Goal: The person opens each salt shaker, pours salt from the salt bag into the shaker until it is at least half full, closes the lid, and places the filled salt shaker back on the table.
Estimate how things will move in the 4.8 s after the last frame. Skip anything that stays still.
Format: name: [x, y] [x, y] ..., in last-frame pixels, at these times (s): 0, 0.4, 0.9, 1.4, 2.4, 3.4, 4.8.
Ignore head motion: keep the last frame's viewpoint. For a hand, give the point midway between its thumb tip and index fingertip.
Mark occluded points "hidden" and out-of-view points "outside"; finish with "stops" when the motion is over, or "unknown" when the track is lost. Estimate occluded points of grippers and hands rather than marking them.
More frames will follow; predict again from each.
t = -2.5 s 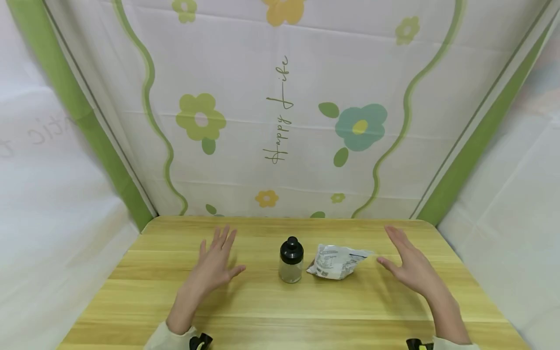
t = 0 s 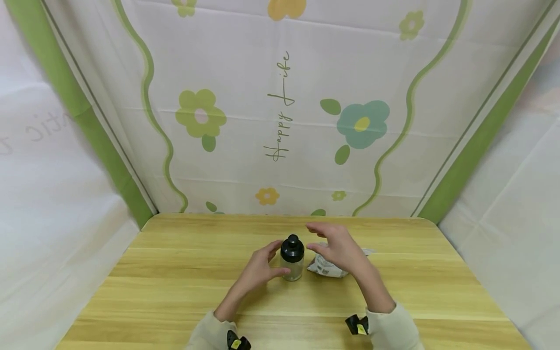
black shaker lid: [292, 244] [292, 244] [293, 244] [292, 245] [292, 245] [294, 245] [302, 256]
right hand: [306, 238] [296, 242] [290, 242] [290, 244] [290, 243] [293, 243] [302, 257]

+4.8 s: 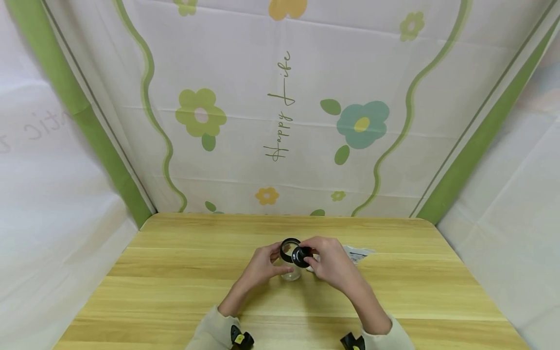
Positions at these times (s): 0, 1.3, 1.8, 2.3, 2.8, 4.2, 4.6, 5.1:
black shaker lid: [302, 256] [314, 272] [317, 282] [320, 290] [323, 295] [325, 300] stops
right hand: [302, 257] [315, 274] [317, 285] [320, 293] [323, 297] [327, 298] [333, 294] [349, 287]

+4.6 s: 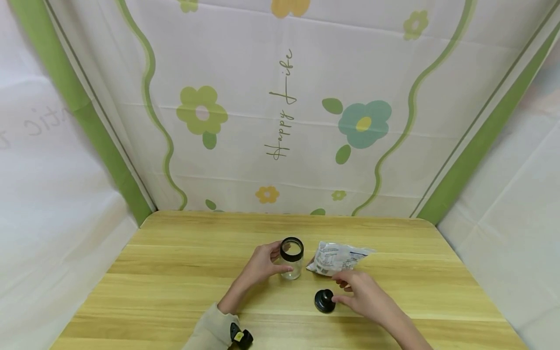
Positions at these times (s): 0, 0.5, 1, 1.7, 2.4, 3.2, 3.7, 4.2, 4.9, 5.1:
white salt bag: [336, 258] [336, 258] [336, 258] [336, 258] [337, 257] [341, 257] [343, 254] [344, 249] stops
right hand: [333, 293] [349, 287] [362, 275] [349, 265] [339, 266] [337, 265] [340, 260] [343, 257] stops

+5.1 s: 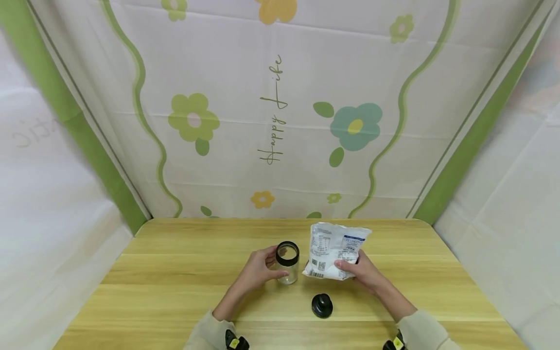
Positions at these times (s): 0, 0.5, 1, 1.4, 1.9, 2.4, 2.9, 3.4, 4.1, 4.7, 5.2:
white salt bag: [334, 252] [334, 248] [326, 253] [324, 253] [323, 250] [322, 250] [321, 247] [320, 245] stops
right hand: [336, 257] [333, 256] [325, 259] [326, 260] [327, 258] [328, 259] [329, 256] [329, 255] [328, 252] [328, 250] [326, 247]

